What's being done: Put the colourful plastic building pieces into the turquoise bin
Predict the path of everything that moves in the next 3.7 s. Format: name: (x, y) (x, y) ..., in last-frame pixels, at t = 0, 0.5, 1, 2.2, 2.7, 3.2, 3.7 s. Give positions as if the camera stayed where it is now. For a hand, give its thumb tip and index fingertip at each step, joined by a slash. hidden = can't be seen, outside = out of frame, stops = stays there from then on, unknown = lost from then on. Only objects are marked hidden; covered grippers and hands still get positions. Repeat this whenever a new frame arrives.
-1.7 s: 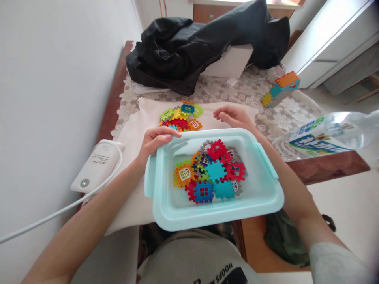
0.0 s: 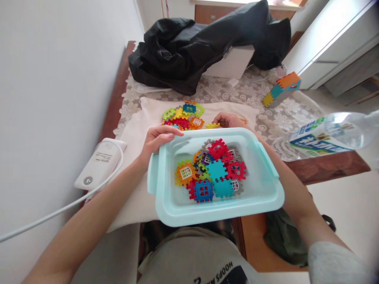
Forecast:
yellow and green building pieces: (213, 125) (237, 102) (201, 189) stops
teal and green building pieces: hidden hidden hidden (218, 120) (260, 92) (216, 177) (216, 177)
lime green window piece: hidden hidden hidden hidden (248, 115) (228, 129) (232, 120)
right hand: (214, 136)/(215, 124) (240, 107)/(244, 95) (211, 126)/(211, 118) (218, 125)/(217, 117) (260, 95)/(255, 93) (254, 119)/(232, 130) (252, 95)/(243, 105)

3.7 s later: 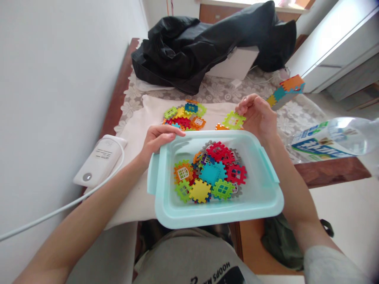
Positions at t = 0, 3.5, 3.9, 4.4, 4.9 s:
lime green window piece: (235, 121) (183, 174) stops

